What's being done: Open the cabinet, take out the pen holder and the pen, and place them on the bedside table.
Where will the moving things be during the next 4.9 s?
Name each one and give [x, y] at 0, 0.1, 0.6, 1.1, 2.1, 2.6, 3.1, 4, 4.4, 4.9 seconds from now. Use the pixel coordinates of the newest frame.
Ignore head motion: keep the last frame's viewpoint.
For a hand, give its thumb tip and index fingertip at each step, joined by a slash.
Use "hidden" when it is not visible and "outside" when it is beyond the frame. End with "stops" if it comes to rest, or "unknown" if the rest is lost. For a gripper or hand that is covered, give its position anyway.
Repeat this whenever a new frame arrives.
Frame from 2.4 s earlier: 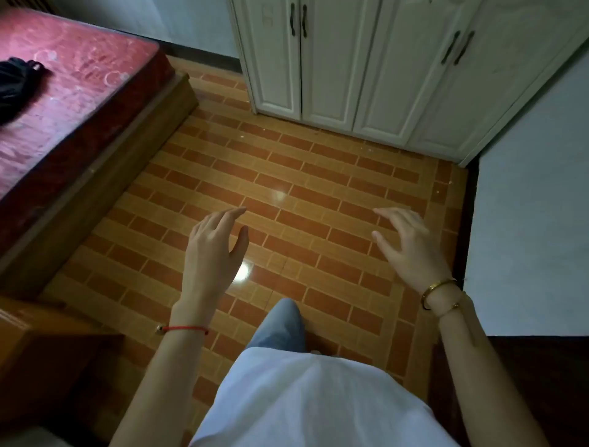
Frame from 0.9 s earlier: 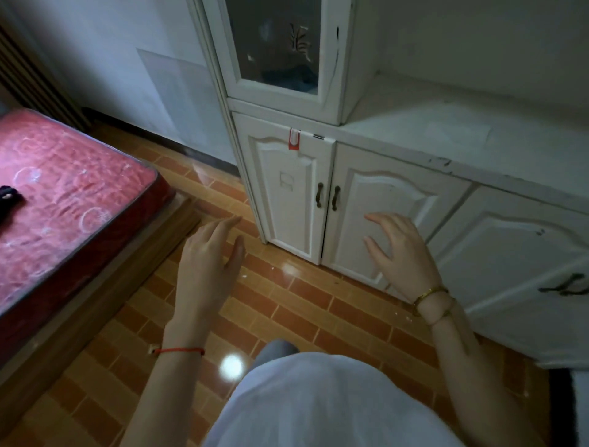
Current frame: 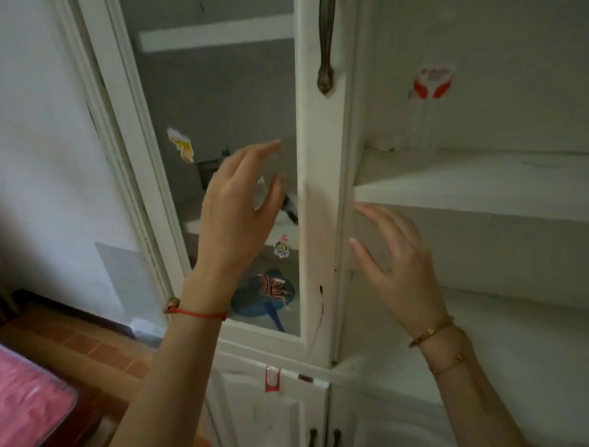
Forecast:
white glass-panel cabinet door: [235, 166] [235, 166] [232, 111] [230, 124] outside outside outside stops
black mesh pen holder: [212, 173] [212, 173] [212, 173] [212, 173] [212, 173] [212, 173] [212, 173] [212, 173] [219, 181] [220, 183]
black pens: [290, 209] [290, 209] [290, 209] [290, 209] [290, 209] [290, 209] [290, 209] [290, 209] [283, 200] [282, 197]
left hand: [277, 177]/[274, 147] [286, 127]/[280, 96] [317, 57]/[318, 39] [304, 61]/[296, 37] unknown
right hand: [354, 238]/[359, 206] [361, 203]/[367, 171] [351, 163]/[358, 128] [330, 186]/[337, 144] outside outside outside [272, 224]/[275, 204] [277, 203]/[288, 198] [287, 205]/[289, 205]

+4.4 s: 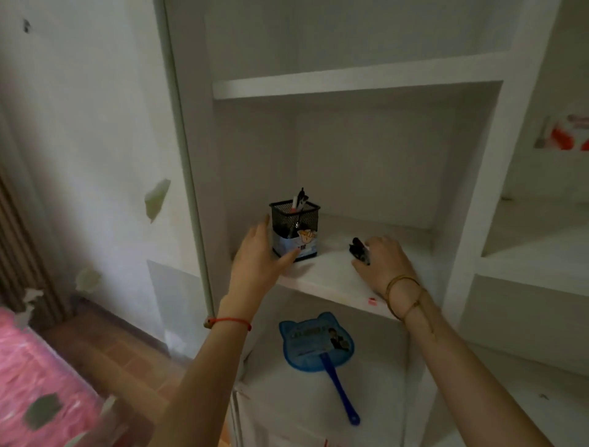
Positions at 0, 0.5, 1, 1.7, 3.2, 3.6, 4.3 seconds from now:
black mesh pen holder: [295, 229] [294, 229] [275, 272] outside hidden hidden hidden
black pens: [361, 252] [360, 249] [370, 296] outside hidden hidden hidden
left hand: [298, 249]/[268, 213] [301, 251]/[279, 224] [288, 305]/[252, 266] outside unknown
right hand: [355, 256]/[365, 249] [366, 259]/[367, 258] [372, 313]/[370, 289] outside unknown

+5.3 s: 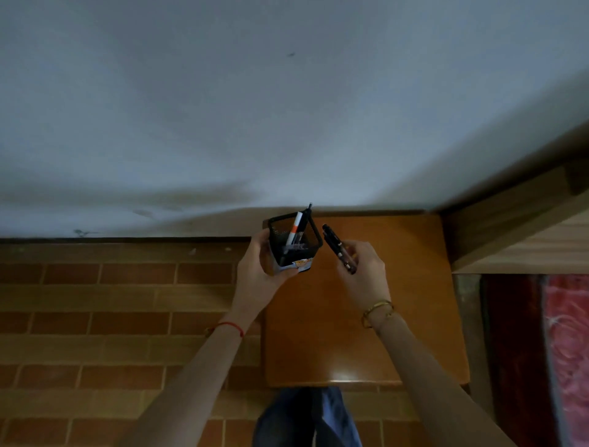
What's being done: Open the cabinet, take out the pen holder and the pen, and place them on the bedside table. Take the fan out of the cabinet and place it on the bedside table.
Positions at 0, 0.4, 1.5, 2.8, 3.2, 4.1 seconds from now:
black pens: [339, 249] [327, 240] [336, 247] [336, 247] hidden hidden
left hand: [298, 273]/[279, 233] [299, 260]/[281, 228] [263, 285]/[258, 257] unknown
right hand: [341, 260]/[341, 245] [330, 249]/[330, 236] [353, 268]/[354, 249] unknown

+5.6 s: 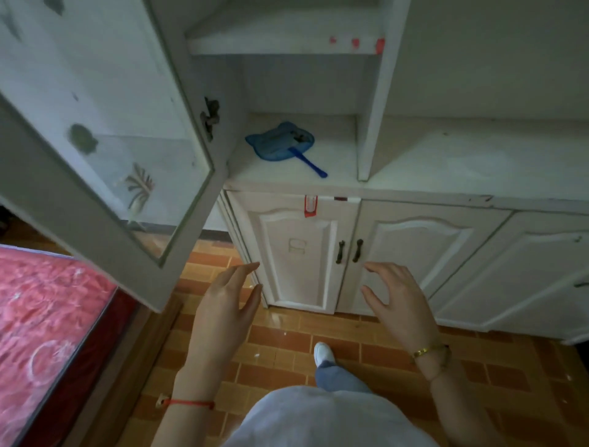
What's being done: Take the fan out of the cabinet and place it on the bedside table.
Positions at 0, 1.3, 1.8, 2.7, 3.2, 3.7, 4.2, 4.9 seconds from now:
blue cat-shaped hand fan: [282, 144] [282, 144] [288, 174] [284, 186] [313, 276] outside outside hidden
left hand: [259, 289]/[256, 264] [262, 172]/[257, 164] [279, 195]/[268, 195] [281, 212]/[267, 207] [333, 311]/[309, 309] outside outside unknown
right hand: [365, 288]/[364, 265] [316, 169]/[314, 164] [329, 201]/[329, 191] [337, 216]/[331, 203] [385, 278]/[375, 268] [381, 389]/[367, 394] outside unknown

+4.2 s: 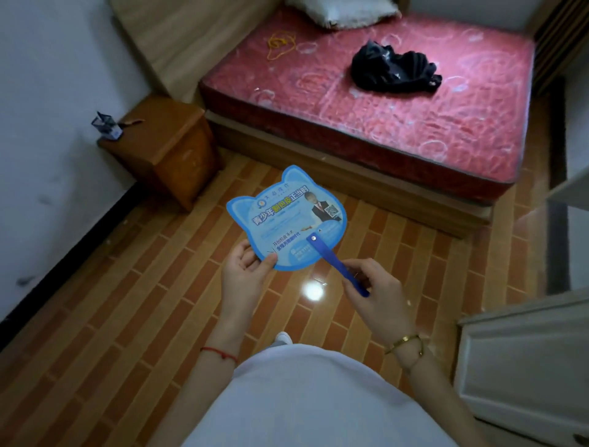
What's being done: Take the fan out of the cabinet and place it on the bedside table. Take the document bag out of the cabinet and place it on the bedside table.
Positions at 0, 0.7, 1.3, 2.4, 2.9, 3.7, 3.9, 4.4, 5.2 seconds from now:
blue cat-shaped hand fan: [289, 222] [199, 151] [155, 72] [137, 69] [156, 108] stops
left hand: [275, 257]/[265, 238] [183, 163]/[171, 157] [145, 69]/[134, 69] [126, 60]/[117, 66] [147, 102]/[141, 106] [151, 108]/[142, 109] [140, 92]/[134, 93] [121, 42]/[114, 38] [126, 6]/outside
right hand: [347, 284]/[340, 268] [241, 168]/[232, 158] [192, 67]/[184, 59] [155, 58]/[151, 55] [172, 99]/[169, 97] [173, 99]/[173, 98] [164, 80]/[163, 79] [152, 30]/[147, 26] outside

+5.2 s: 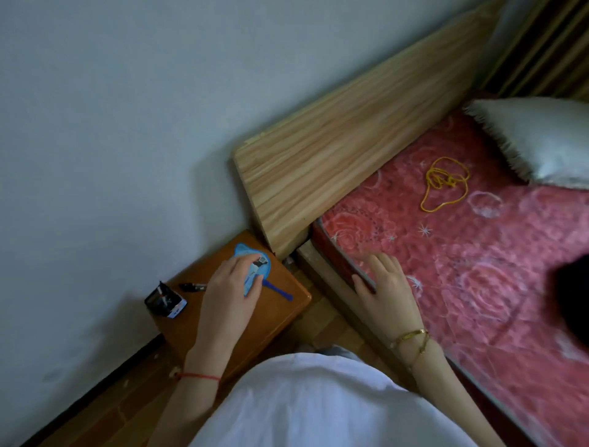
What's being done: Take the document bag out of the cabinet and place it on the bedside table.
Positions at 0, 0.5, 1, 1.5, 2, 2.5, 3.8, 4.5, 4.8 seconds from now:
left hand: [259, 278]/[258, 256] [287, 353]/[304, 329] outside unknown
right hand: [357, 276]/[356, 257] outside outside unknown

